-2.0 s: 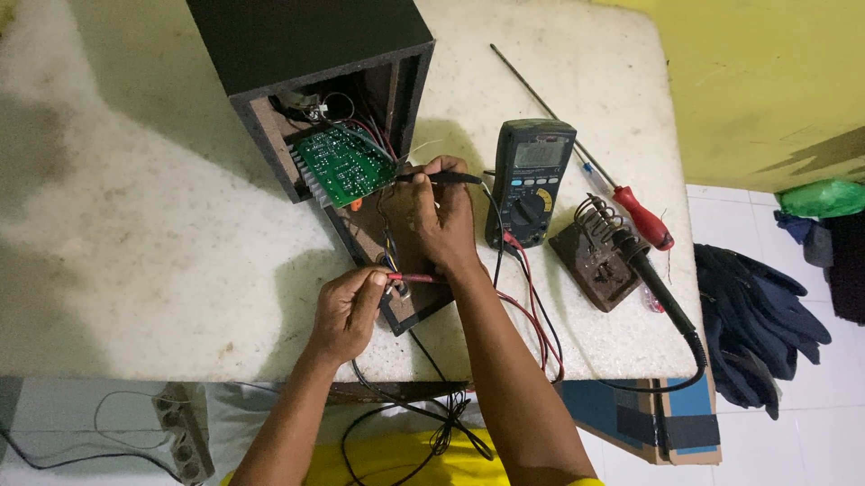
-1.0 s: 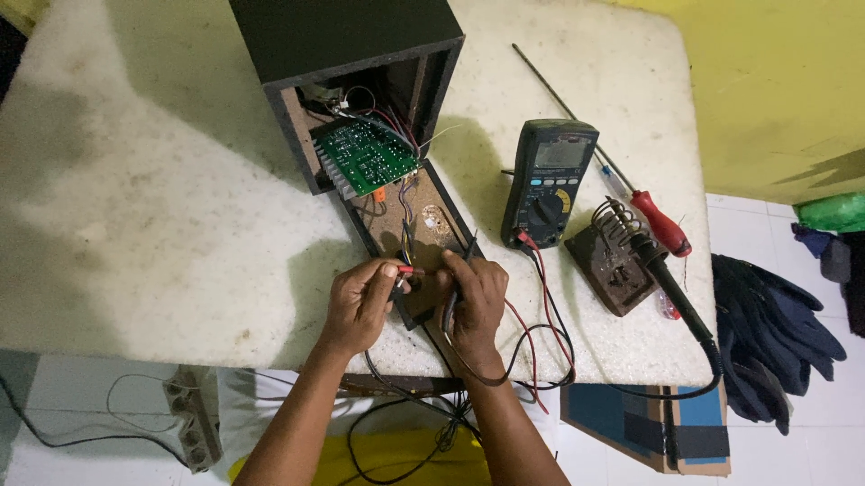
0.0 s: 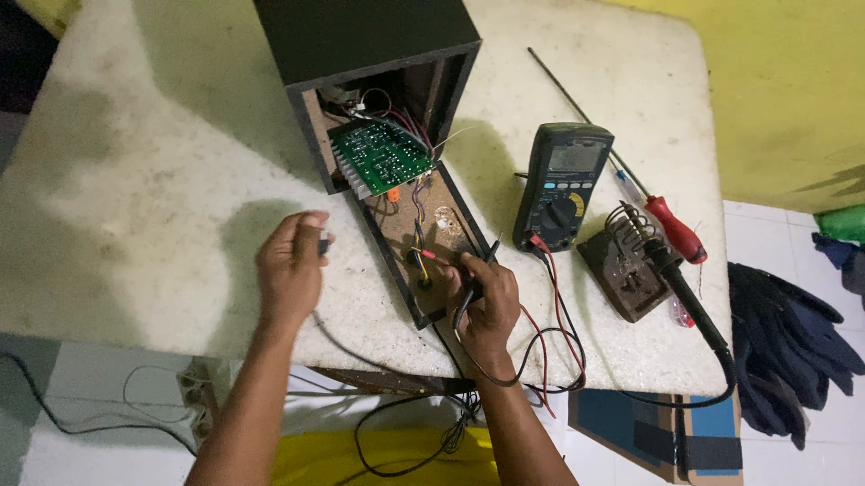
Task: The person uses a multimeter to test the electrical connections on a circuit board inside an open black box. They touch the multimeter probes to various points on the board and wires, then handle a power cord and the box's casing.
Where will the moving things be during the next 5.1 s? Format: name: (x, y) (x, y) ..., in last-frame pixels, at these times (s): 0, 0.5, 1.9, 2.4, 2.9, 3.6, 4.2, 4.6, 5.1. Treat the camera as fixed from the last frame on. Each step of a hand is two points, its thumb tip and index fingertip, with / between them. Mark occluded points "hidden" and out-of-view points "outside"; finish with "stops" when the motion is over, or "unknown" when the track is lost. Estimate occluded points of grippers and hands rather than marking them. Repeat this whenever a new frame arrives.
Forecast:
red multimeter probe: (435, 258) (435, 260) (397, 187) (408, 193) (410, 193) stops
black multimeter probe: (477, 277) (479, 273) (492, 196) stops
black power cord with plug: (322, 246) (348, 254) stops
left hand: (312, 220)/(325, 218) (365, 245)/(361, 227) (398, 211)/(389, 203) (412, 205)/(399, 204) (419, 201)/(409, 204) stops
right hand: (451, 272)/(463, 256) (449, 273)/(465, 258) (472, 183)/(480, 183) (467, 181)/(471, 181) stops

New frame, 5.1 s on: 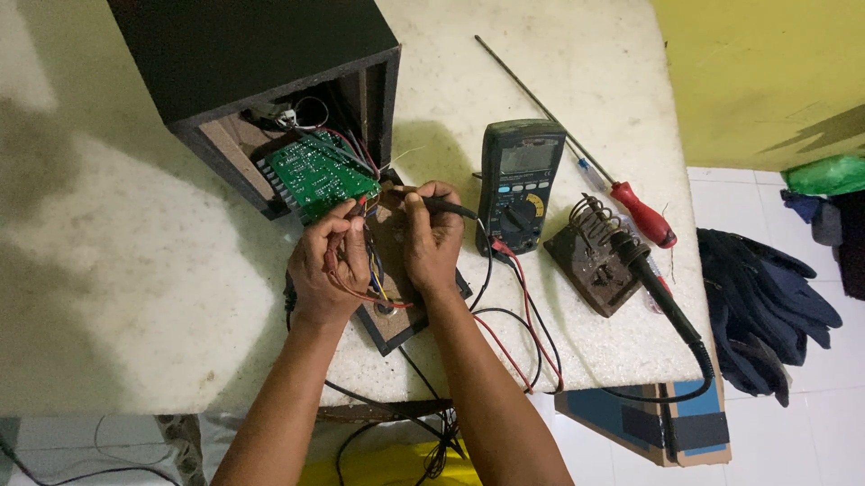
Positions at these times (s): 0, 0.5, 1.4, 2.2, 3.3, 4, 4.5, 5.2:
red multimeter probe: (353, 213) (352, 214) (352, 213) (359, 210) (355, 211) (353, 210) (354, 211) (281, 298)
black multimeter probe: (441, 205) (440, 205) (429, 208) (431, 208) (429, 209) (430, 208) (431, 209) (478, 298)
left hand: (357, 221)/(347, 222) (357, 220)/(349, 221) (358, 220)/(348, 222) (370, 219)/(358, 218) (363, 219)/(355, 216) (362, 217)/(353, 215) (361, 218)/(353, 215) (301, 329)/(303, 315)
right hand: (413, 194)/(416, 195) (413, 195)/(416, 196) (401, 200)/(404, 200) (403, 200)/(405, 198) (404, 202)/(407, 199) (406, 200)/(408, 198) (402, 199)/(407, 195) (450, 295)/(460, 275)

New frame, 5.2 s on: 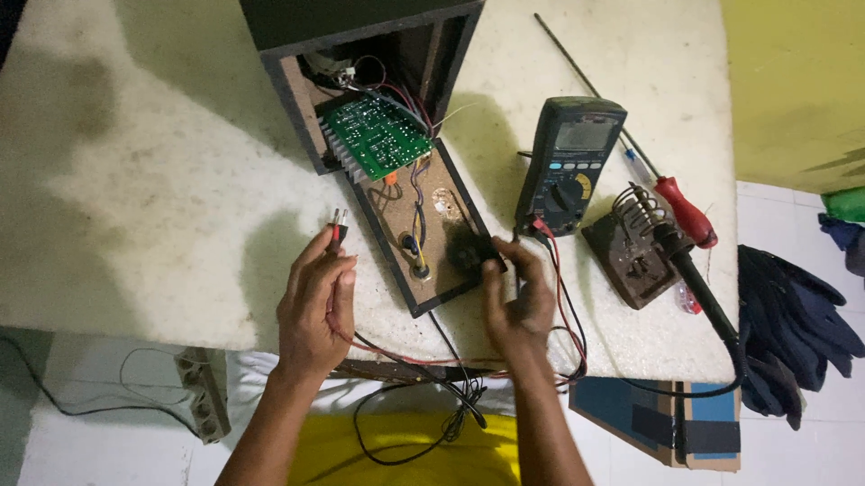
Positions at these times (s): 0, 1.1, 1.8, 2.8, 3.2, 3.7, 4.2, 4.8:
red multimeter probe: (334, 244) (352, 289) (353, 289) (357, 293) (354, 300) (367, 283) (343, 239) (360, 237)
black multimeter probe: (518, 270) (529, 287) (528, 284) (529, 289) (542, 289) (521, 289) (466, 371) (472, 225)
left hand: (350, 276)/(353, 263) (370, 285)/(372, 274) (368, 285)/(371, 275) (380, 307)/(377, 270) (363, 300)/(390, 271) (378, 274)/(381, 257) (349, 249)/(346, 228) (365, 248)/(362, 222)
right hand: (490, 265)/(502, 246) (504, 281)/(520, 268) (488, 273)/(517, 257) (476, 282)/(521, 260) (496, 265)/(532, 253) (501, 271)/(504, 245) (450, 404)/(439, 394) (438, 250)/(441, 224)

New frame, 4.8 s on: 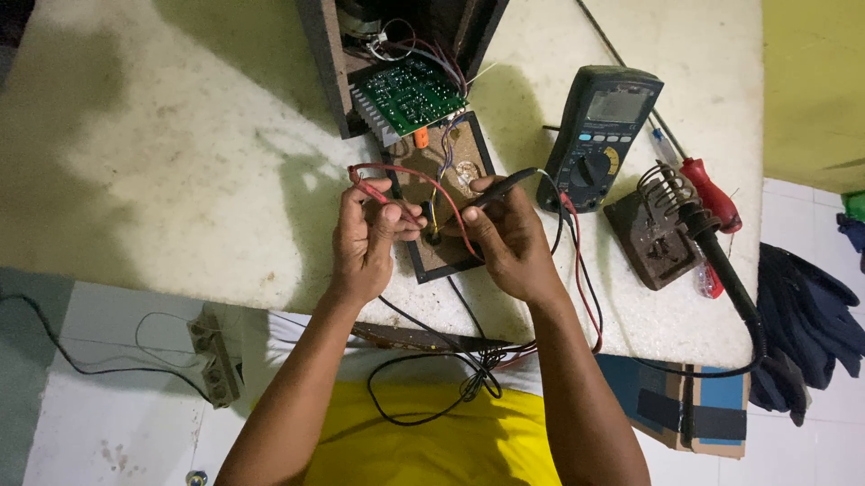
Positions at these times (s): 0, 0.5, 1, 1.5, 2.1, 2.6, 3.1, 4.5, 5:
red multimeter probe: (383, 200) (388, 202) (397, 203) (390, 197) (392, 196) (403, 189) (397, 182) stops
black multimeter probe: (497, 190) (496, 185) (475, 205) (447, 192) (450, 190) (476, 188) (477, 185) (481, 191) (483, 191)
left hand: (388, 211)/(385, 185) (391, 212)/(390, 188) (407, 214)/(400, 190) (402, 212)/(397, 189) (405, 211)/(399, 188) (413, 204)/(409, 181) (406, 194)/(404, 177) stops
right hand: (461, 215)/(466, 188) (461, 211)/(461, 185) (466, 232)/(456, 207) (446, 233)/(431, 210) (454, 232)/(443, 214) (451, 226)/(445, 210) (459, 223)/(447, 205) (461, 223)/(448, 205) (463, 229)/(450, 204)

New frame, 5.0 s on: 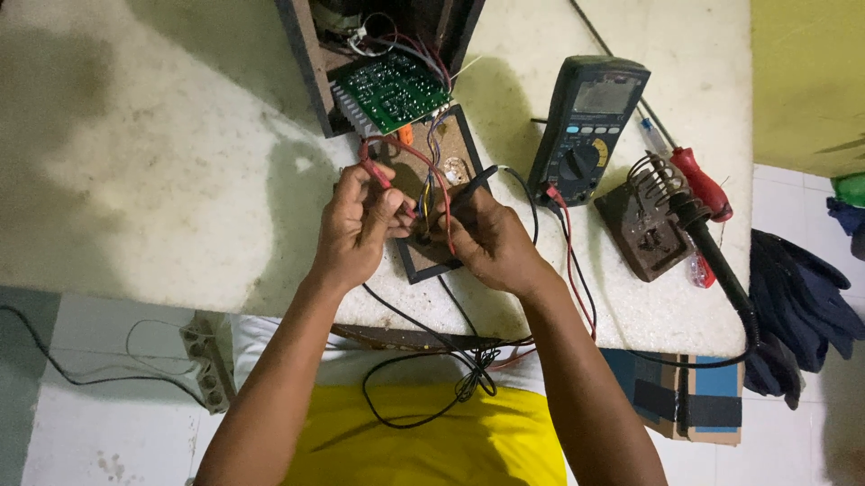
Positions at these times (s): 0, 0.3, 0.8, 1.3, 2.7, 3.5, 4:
red multimeter probe: (383, 181) (385, 186) (387, 191) (418, 192) (416, 196) (402, 198) (399, 197)
black multimeter probe: (470, 188) (471, 187) (471, 184) (450, 198) (435, 199) (426, 203) (426, 207)
left hand: (392, 193)/(390, 176) (396, 200)/(392, 182) (400, 205)/(394, 188) (419, 202)/(418, 191) (410, 208)/(424, 201) (407, 220)/(408, 204) (411, 218)/(412, 197)
right hand: (452, 227)/(437, 202) (448, 225)/(434, 199) (445, 223)/(433, 203) (431, 222)/(420, 205) (425, 229)/(442, 229) (506, 295)/(503, 279) (523, 243)/(518, 242)

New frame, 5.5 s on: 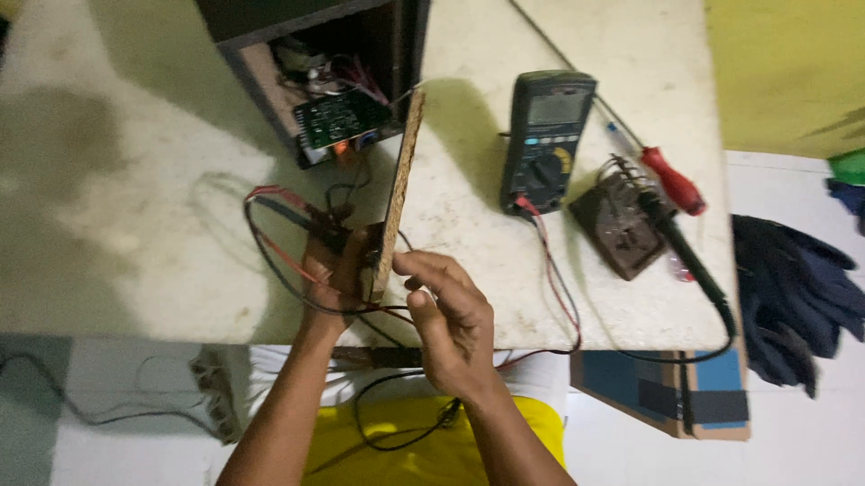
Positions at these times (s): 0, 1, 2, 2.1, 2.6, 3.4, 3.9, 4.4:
wooden back panel of the box: (395, 196) (373, 201) (368, 204) (369, 203) (369, 204) (374, 206) (406, 193) (402, 203)
left hand: (336, 242)/(346, 237) (363, 248)/(358, 221) (362, 246)/(358, 225) (361, 245)/(357, 226) (372, 264)/(359, 222) stops
right hand: (415, 287)/(399, 257) (373, 301)/(391, 266) (366, 319)/(391, 265) (365, 318)/(391, 264) (365, 317)/(391, 263) (362, 316)/(388, 260) (355, 318)/(384, 270) (347, 320)/(376, 271)

